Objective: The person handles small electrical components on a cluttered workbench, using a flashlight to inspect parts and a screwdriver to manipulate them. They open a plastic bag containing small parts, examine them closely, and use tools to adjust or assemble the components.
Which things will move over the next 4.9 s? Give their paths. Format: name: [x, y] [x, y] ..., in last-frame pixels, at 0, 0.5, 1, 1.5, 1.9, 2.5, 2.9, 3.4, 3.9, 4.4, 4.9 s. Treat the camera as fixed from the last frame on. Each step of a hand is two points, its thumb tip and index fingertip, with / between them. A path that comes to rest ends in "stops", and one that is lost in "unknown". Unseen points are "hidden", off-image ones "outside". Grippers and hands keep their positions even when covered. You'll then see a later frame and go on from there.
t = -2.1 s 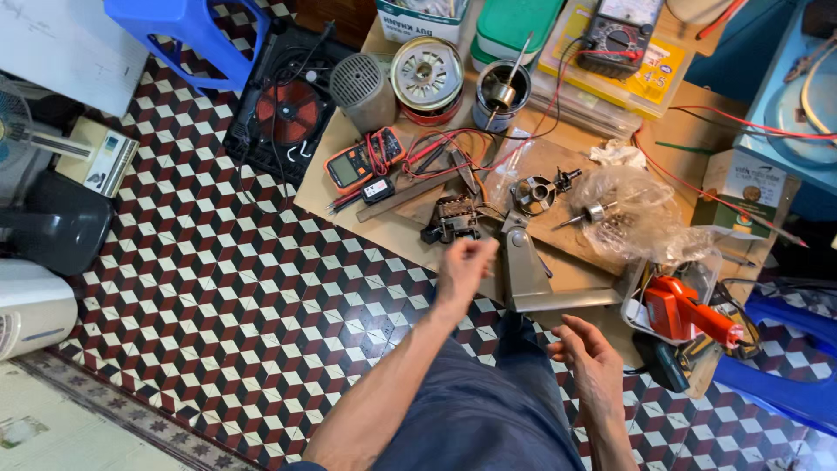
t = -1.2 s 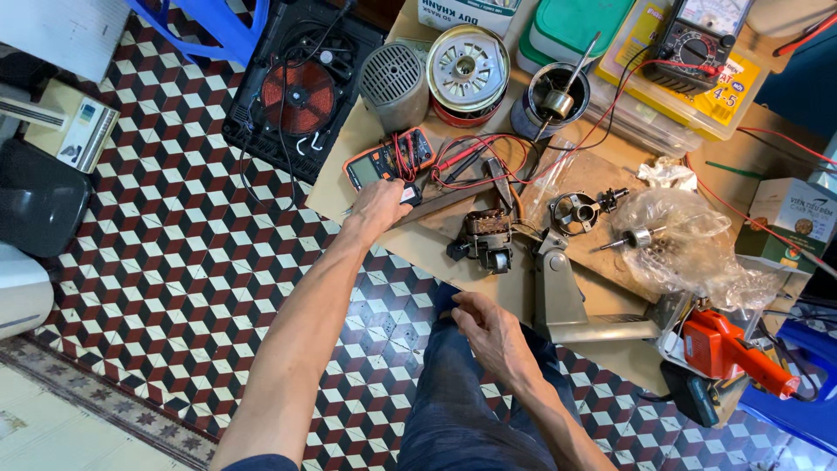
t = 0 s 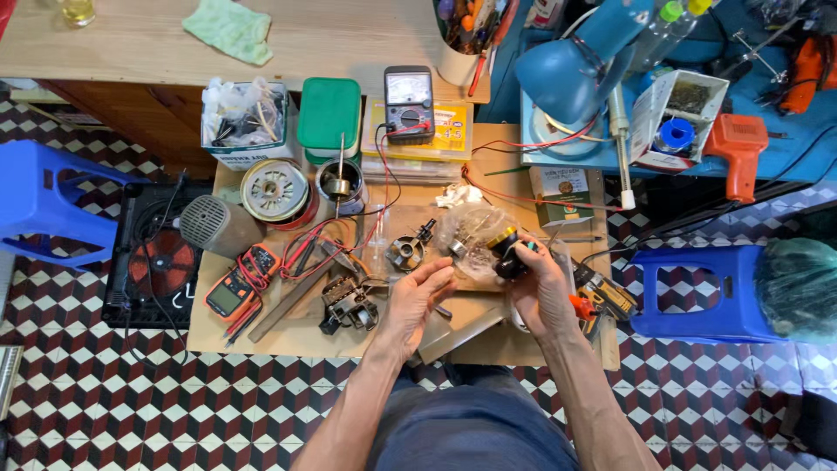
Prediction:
black headlamp flashlight: [511, 254] [570, 230] [552, 220] [558, 214] [556, 212] [550, 212] stops
small metal washer: hidden [504, 220] [531, 202] [534, 198] [531, 197] [528, 197] [526, 197] [524, 196] stops
left hand: [446, 271]/[450, 262] [492, 218]/[496, 207] [538, 211]/[523, 175] [538, 209]/[527, 173] [533, 207]/[525, 173] [530, 207]/[521, 172] [529, 207]/[520, 172] [529, 206]/[519, 170] [526, 205]/[511, 173] [523, 205]/[508, 176] [520, 206]/[510, 172]
right hand: [523, 246]/[517, 232] [580, 223]/[563, 215] [558, 210]/[538, 219] [560, 204]/[538, 213] [558, 201]/[539, 210] [553, 200]/[535, 210] [551, 201]/[531, 209] stops

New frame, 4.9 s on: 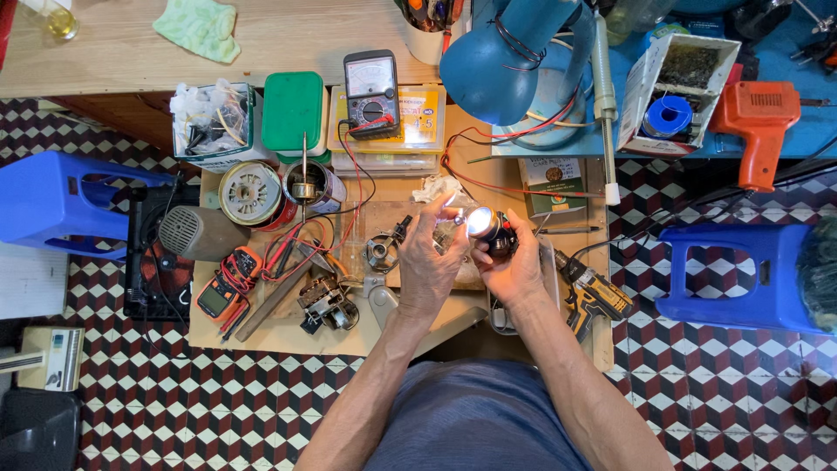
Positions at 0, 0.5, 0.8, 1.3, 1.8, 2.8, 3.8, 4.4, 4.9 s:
black headlamp flashlight: [493, 232] [493, 230] [491, 231] [515, 238] [470, 212] [377, 122] stops
motor rotor with steel shaft: hidden hidden hidden hidden [431, 257] [431, 257] [431, 304] [442, 286] [443, 287]
small metal washer: [459, 218] [456, 218] [455, 220] [437, 232] hidden hidden [373, 235] [385, 246] [386, 251]
left hand: [464, 229]/[449, 194] [460, 228]/[444, 193] [459, 228]/[442, 194] [439, 241]/[422, 212] [343, 292]/[330, 277] [368, 244]/[376, 249] [358, 234]/[372, 231] [373, 248]/[380, 238] [373, 251]/[383, 244]
right hand: [512, 211]/[492, 220] [513, 209]/[496, 218] [513, 211]/[494, 220] [523, 225]/[520, 226] [466, 211]/[484, 193] [434, 260]/[443, 268] [427, 316]/[439, 311] [435, 306]/[448, 275] [437, 299]/[440, 288]

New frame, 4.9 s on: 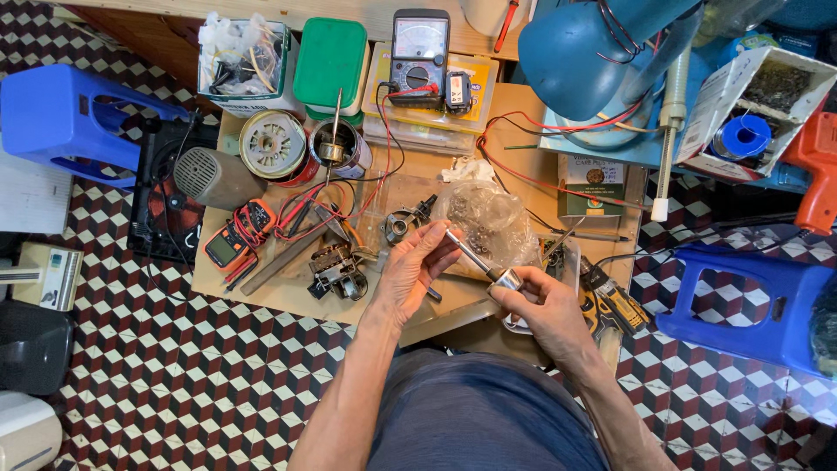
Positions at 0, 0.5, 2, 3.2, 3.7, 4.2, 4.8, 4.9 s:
motor rotor with steel shaft: [506, 281] [502, 280] [501, 278] [494, 269] stops
small metal washer: [447, 232] [443, 234] [434, 231] [476, 258] stops
left hand: [434, 230]/[444, 223] [430, 232]/[442, 227] [422, 231]/[432, 224] [459, 255]/[473, 247] [464, 258]/[480, 252] stops
right hand: [497, 294]/[498, 280] [495, 290]/[495, 283] [491, 295]/[503, 268] [490, 275]/[481, 270] [495, 274]/[482, 273] [496, 272]/[482, 271] stops

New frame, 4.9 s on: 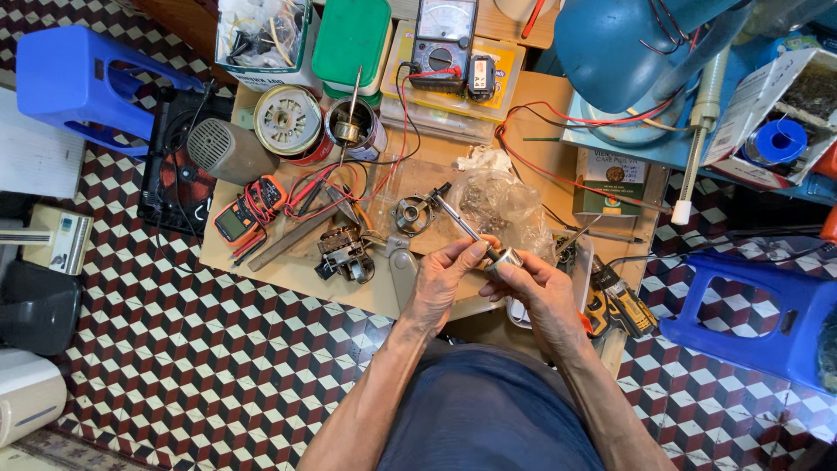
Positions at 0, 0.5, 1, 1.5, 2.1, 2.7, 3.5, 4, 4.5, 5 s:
motor rotor with steel shaft: [505, 262] [505, 262] [480, 255] [490, 262] [492, 264] [493, 265] [491, 264] [486, 265] stops
small metal washer: [490, 250] [493, 245] [476, 236] [504, 251] [508, 251] [509, 254] [508, 252] [502, 255] stops
left hand: [478, 251]/[493, 245] [484, 259]/[499, 247] [500, 266]/[492, 240] [505, 276]/[495, 243] [510, 277]/[496, 245] [502, 278]/[496, 246] [502, 277]/[498, 244] [500, 278]/[487, 244] stops
right hand: [506, 267]/[491, 256] [519, 262]/[495, 265] [526, 249]/[506, 255] [515, 246]/[504, 245] [521, 246]/[508, 243] [521, 250]/[512, 245] [521, 252]/[511, 243] [514, 256]/[503, 246] stops

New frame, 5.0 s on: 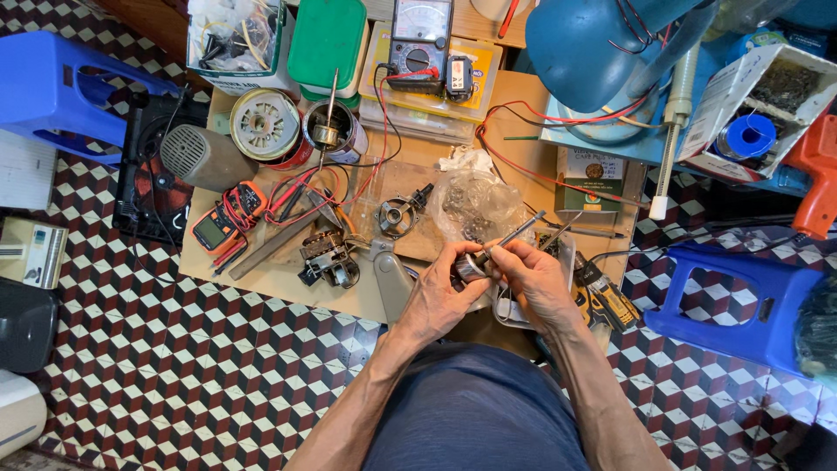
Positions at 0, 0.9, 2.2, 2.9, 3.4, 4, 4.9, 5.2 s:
small metal washer: [485, 255] [486, 248] [458, 242] stops
left hand: [486, 283]/[474, 247] [482, 274]/[472, 242] [444, 241]/[459, 239] [449, 240]/[461, 241] [451, 238]/[469, 232] [447, 238]/[462, 232] stops
right hand: [501, 252]/[488, 250] [507, 245]/[491, 253] [464, 274]/[479, 234] [463, 274]/[480, 237] [467, 271]/[478, 241] [468, 271]/[477, 243] stops

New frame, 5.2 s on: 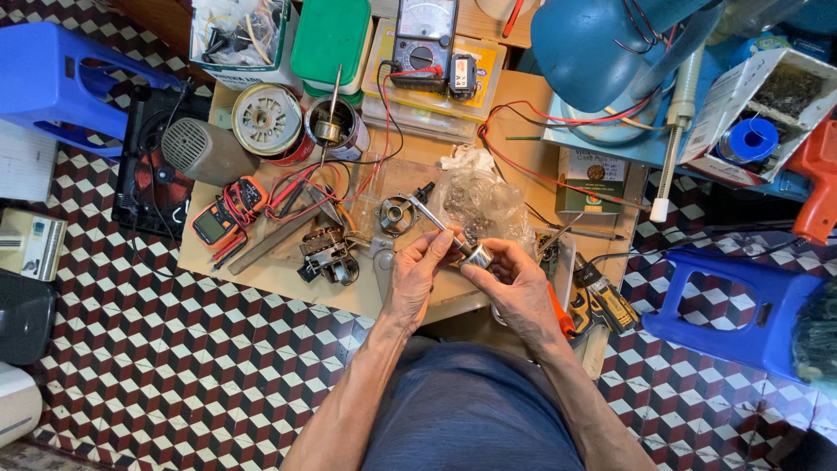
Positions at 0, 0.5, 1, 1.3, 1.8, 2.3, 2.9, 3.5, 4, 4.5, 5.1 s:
motor rotor with steel shaft: [479, 258] [476, 260] [469, 258] [454, 264] [451, 298] [491, 281] [510, 220] [525, 194] [488, 234] [473, 235] [471, 212]
clear plastic bag of small parts: [484, 209] [484, 209] [484, 209] [484, 209] [484, 209] [492, 216] [493, 214] [490, 201] [492, 196] [505, 185] [499, 179]
left hand: [444, 238]/[458, 232] [445, 238]/[459, 234] [446, 234]/[456, 235] [449, 241]/[449, 246] [433, 202]/[438, 208] [475, 228]/[475, 219] [459, 223]/[462, 213] [469, 201]/[472, 189] [466, 159]/[465, 155] [463, 162]/[463, 155] [459, 166]/[462, 156]
right hand: [468, 272]/[476, 246] [468, 275]/[476, 247] [458, 272]/[471, 250] [440, 272]/[459, 252] [432, 299]/[461, 291] [488, 284]/[496, 274] [514, 223]/[512, 218] [531, 199]/[527, 195] [481, 234]/[489, 234] [459, 229]/[480, 237] [495, 201]/[503, 196]

